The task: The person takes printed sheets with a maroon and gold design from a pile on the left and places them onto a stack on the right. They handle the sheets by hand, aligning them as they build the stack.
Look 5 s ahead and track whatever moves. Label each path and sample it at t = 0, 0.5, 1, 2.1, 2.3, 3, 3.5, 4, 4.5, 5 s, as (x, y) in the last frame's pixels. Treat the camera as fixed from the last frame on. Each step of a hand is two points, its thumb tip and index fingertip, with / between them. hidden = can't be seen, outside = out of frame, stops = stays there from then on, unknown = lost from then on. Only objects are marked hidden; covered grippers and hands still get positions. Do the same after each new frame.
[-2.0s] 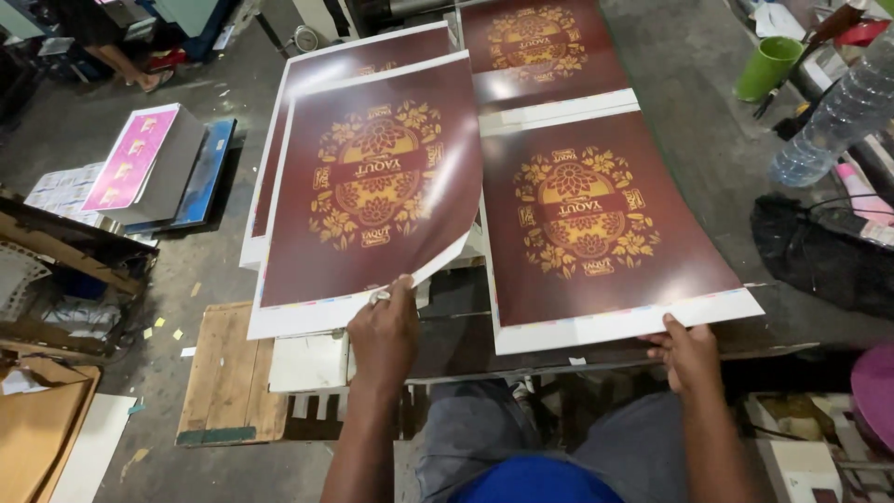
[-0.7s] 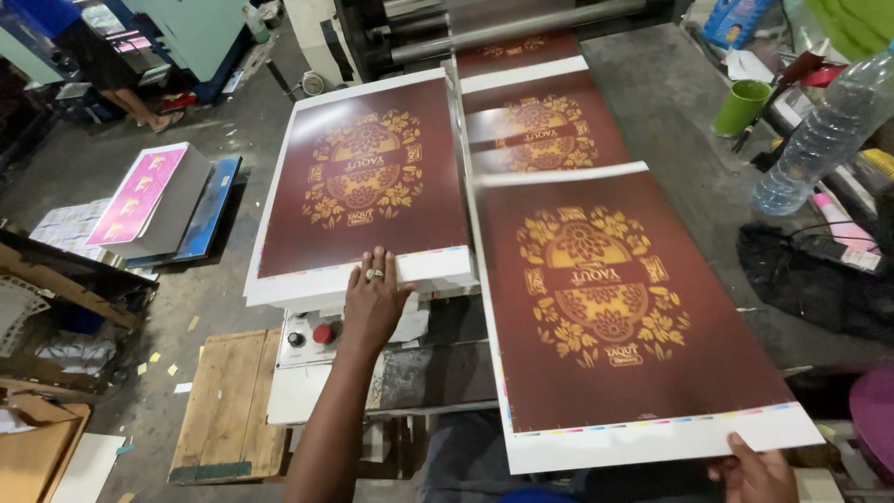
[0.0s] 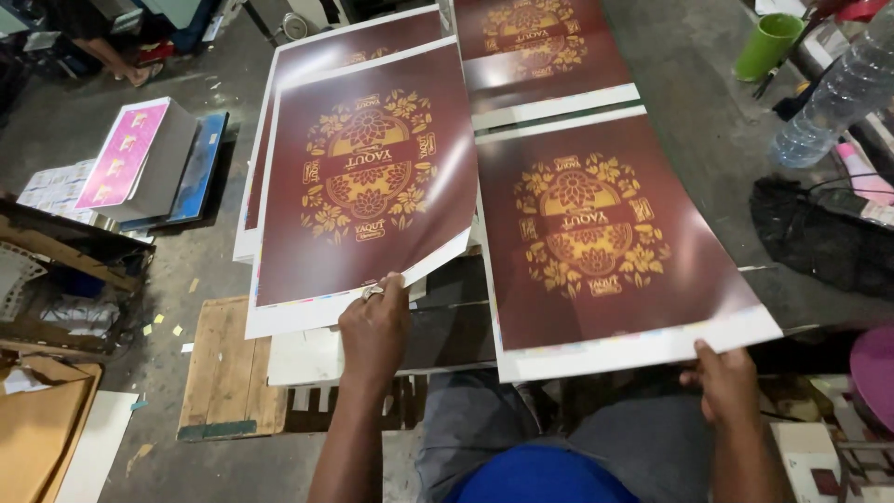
maroon and gold printed sheet: (590, 224) (531, 32) (531, 32) (531, 32) (531, 32) (531, 32) hidden hidden hidden hidden
maroon and gold printed sheet: (367, 165) (399, 192) (510, 217) (596, 236) (586, 207) (519, 47) stops
maroon and gold printed sheet: (356, 50) (356, 50) (356, 50) (363, 139) (373, 153) (459, 204) (592, 225) (606, 247) (581, 195) (499, 29)
maroon and gold printed sheet: hidden hidden hidden (351, 39) (351, 39) (351, 39) (351, 39) (357, 136) (376, 170) (460, 205)
left hand: (399, 286)/(396, 279) (477, 333)/(470, 312) (446, 274)/(426, 248) (370, 238)/(372, 236) (402, 270)/(402, 264) (538, 349)/(534, 321) (417, 253)/(375, 214) (377, 230)/(371, 231) (410, 296)/(406, 276) (563, 377)/(559, 342)
right hand: (699, 343)/(698, 332) (634, 337)/(632, 319) (659, 344)/(658, 335) (696, 357)/(698, 347) (681, 304)/(679, 296) (604, 337)/(595, 327) (726, 383)/(720, 371) (722, 391)/(719, 383) (690, 324)/(690, 315) (587, 344)/(581, 334)

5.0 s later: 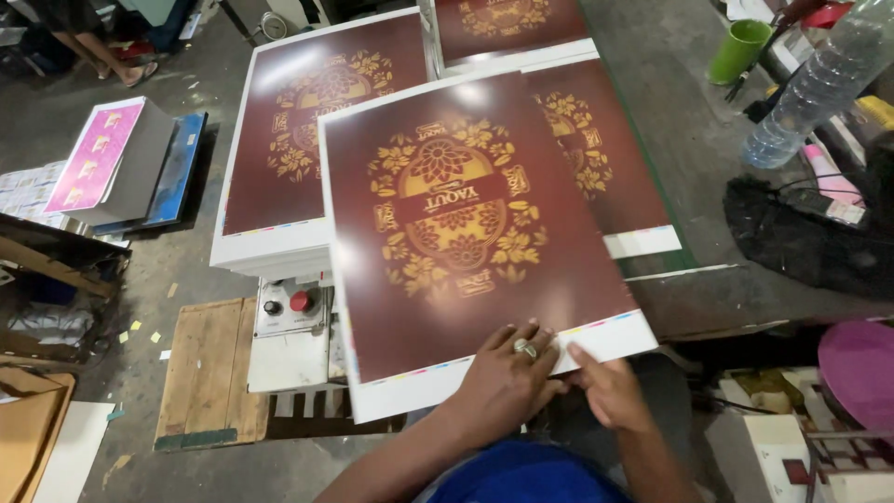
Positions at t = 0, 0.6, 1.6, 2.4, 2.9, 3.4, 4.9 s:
maroon and gold printed sheet: (454, 207) (593, 258) (548, 205) stops
maroon and gold printed sheet: (314, 105) (314, 105) (348, 192) (459, 264) (590, 292) (582, 279) (483, 11)
maroon and gold printed sheet: hidden hidden (329, 126) (329, 126) (329, 126) (332, 129) (404, 229)
left hand: (552, 380)/(549, 345) (412, 256)/(376, 216) (402, 313)/(399, 295) (488, 366)/(478, 327) (394, 253)/(348, 211) (374, 232)/(358, 219) (482, 362)/(482, 327)
right hand: (576, 348)/(570, 338) (718, 396)/(724, 387) (687, 330)/(688, 322) (619, 379)/(615, 367) (738, 439)/(740, 424) (724, 402)/(725, 390) (498, 336)/(480, 316)

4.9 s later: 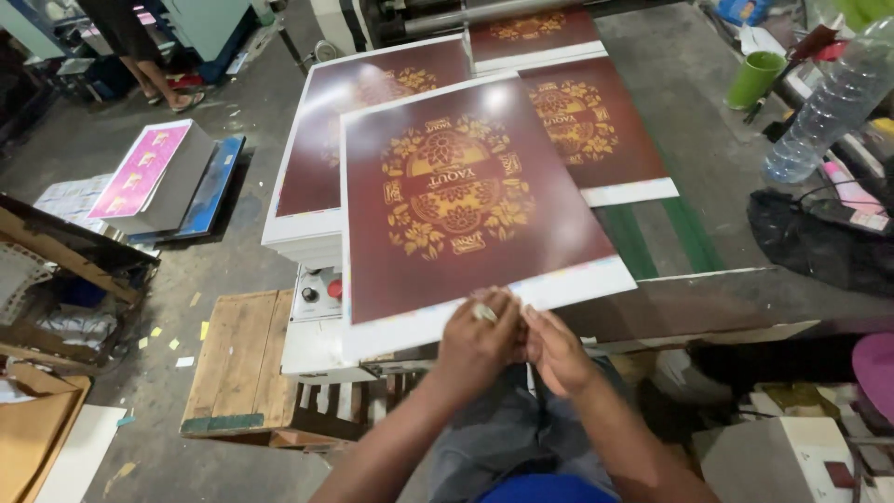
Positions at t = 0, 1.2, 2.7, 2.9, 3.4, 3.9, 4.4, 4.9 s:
maroon and gold printed sheet: (454, 186) (587, 201) (556, 26) (556, 26) (556, 26) (556, 26) (556, 26) hidden
maroon and gold printed sheet: (328, 126) (378, 125) (595, 225) (609, 241) (586, 196) (547, 70) stops
maroon and gold printed sheet: hidden hidden (371, 124) (372, 128) (405, 144) (460, 145) (573, 177) (609, 218)
maroon and gold printed sheet: hidden hidden hidden hidden (425, 11) (425, 11) (425, 11) (417, 88)
left hand: (515, 332)/(515, 296) (425, 231)/(397, 222) (421, 250)/(396, 218) (390, 234)/(390, 224) (432, 274)/(426, 257) (530, 304)/(517, 284) (428, 242)/(413, 217) (392, 246)/(388, 226)
right hand: (527, 313)/(508, 298) (667, 327)/(666, 320) (706, 362)/(709, 349) (712, 375)/(716, 363) (668, 297)/(670, 291) (590, 318)/(588, 303) (686, 336)/(689, 321) (721, 375)/(721, 371)

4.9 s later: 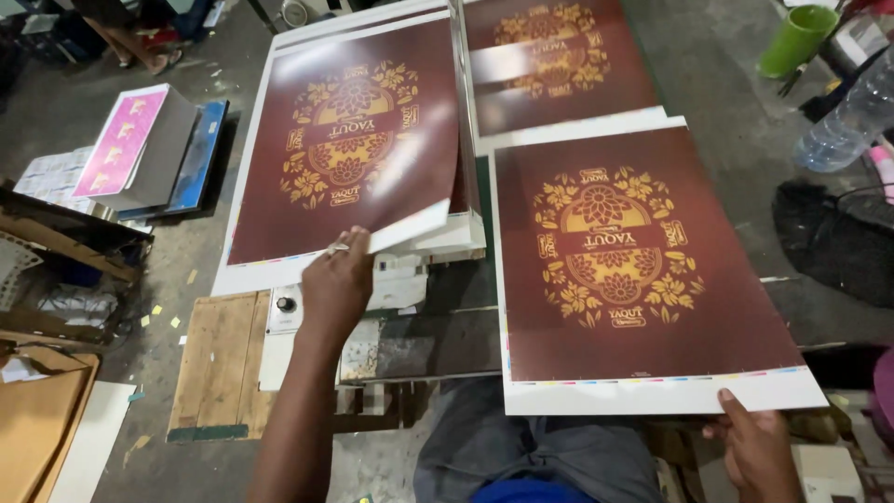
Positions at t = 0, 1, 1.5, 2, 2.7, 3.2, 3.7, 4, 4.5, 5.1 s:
maroon and gold printed sheet: (610, 247) (539, 48) (539, 48) (539, 48) (539, 48) (539, 48) hidden hidden hidden hidden
maroon and gold printed sheet: (349, 134) (366, 189) (521, 191) (615, 253) (587, 200) (542, 58) stops
maroon and gold printed sheet: hidden (334, 48) (334, 48) (348, 134) (353, 148) (420, 185) (551, 220) (604, 249) (594, 242) (532, 64)
maroon and gold printed sheet: hidden hidden hidden hidden hidden (275, 167) (275, 167) (345, 133) (352, 137) (353, 159)
left hand: (369, 255)/(365, 232) (428, 308)/(421, 281) (494, 291)/(468, 255) (403, 273)/(379, 233) (365, 263)/(367, 245) (517, 333)/(515, 298) (428, 296)/(402, 247) (373, 254)/(374, 233) (392, 281)/(385, 246) (389, 275)/(397, 252)
right hand: (724, 392)/(724, 385) (648, 307)/(651, 293) (644, 329)/(650, 314) (741, 397)/(742, 392) (699, 313)/(695, 305) (570, 351)/(567, 321) (723, 367)/(724, 350) (765, 404)/(766, 398) (733, 396)/(733, 382) (673, 348)/(675, 328)

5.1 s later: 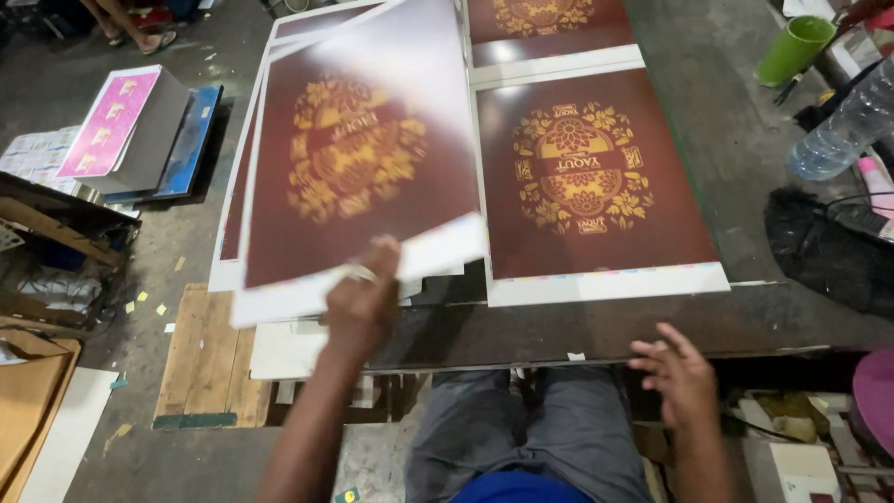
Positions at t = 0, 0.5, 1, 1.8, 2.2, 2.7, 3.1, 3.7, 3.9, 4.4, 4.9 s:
maroon and gold printed sheet: (356, 147) (445, 203) (590, 246) (593, 211) (549, 59) (549, 59) (549, 59) (549, 59) (549, 59) (549, 59) hidden
maroon and gold printed sheet: (240, 203) (240, 203) (343, 130) (351, 144) (376, 154) (479, 205) (610, 238) (601, 246) (589, 219) (555, 59) (555, 59)
maroon and gold printed sheet: hidden hidden hidden hidden (251, 232) (251, 232) (355, 145) (356, 156) (355, 159) (403, 190) (551, 205)
left hand: (385, 266)/(394, 242) (516, 356)/(502, 309) (375, 274)/(369, 239) (362, 272)/(366, 249) (446, 306)/(450, 279) (471, 319)/(465, 292) (369, 285)/(377, 251) (367, 283)/(376, 256) (368, 283)/(375, 256) (476, 337)/(485, 304) (414, 254)/(402, 224)
right hand: (660, 346)/(662, 328) (598, 338)/(596, 318) (737, 398)/(737, 389) (705, 333)/(709, 322) (631, 349)/(631, 328) (653, 347)/(647, 328) (760, 413)/(755, 399) (716, 406)/(714, 391) (704, 356)/(705, 345) (606, 353)/(603, 330) (690, 364)/(694, 349)

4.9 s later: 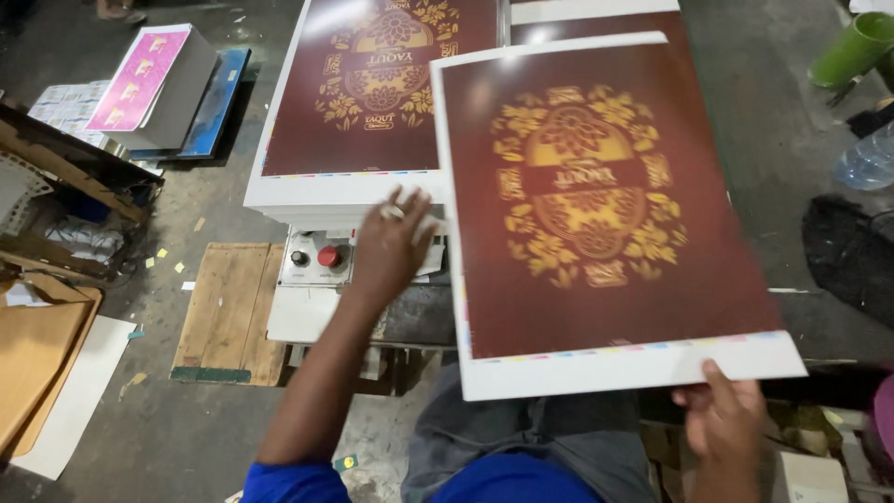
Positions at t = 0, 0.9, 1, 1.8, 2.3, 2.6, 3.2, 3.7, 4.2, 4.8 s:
maroon and gold printed sheet: (584, 186) (628, 246) (628, 234) (629, 27) (629, 27) (629, 27) (629, 27) (629, 27) hidden hidden
maroon and gold printed sheet: (384, 63) (398, 71) (401, 80) (521, 177) (624, 211) (655, 254) (632, 224) (618, 26) stops
maroon and gold printed sheet: hidden hidden hidden (387, 51) (387, 51) (398, 64) (435, 104) (474, 138) (553, 176) (636, 249)
maroon and gold printed sheet: hidden hidden hidden hidden hidden hidden hidden (317, 66) (317, 66) (382, 65)
left hand: (436, 229)/(426, 198) (391, 195)/(390, 197) (391, 197)/(394, 200) (552, 374)/(555, 342) (435, 214)/(401, 160) (431, 220)/(404, 175) (423, 242)/(418, 228) (499, 310)/(494, 283) (519, 286)/(511, 267) (435, 214)/(414, 178)
right hand: (705, 360)/(709, 346) (726, 408)/(729, 400) (722, 385)/(726, 375) (590, 355)/(577, 336) (727, 396)/(728, 384) (748, 428)/(752, 414) (718, 380)/(719, 373) (648, 357)/(643, 336) (670, 351)/(670, 335) (746, 418)/(750, 406)

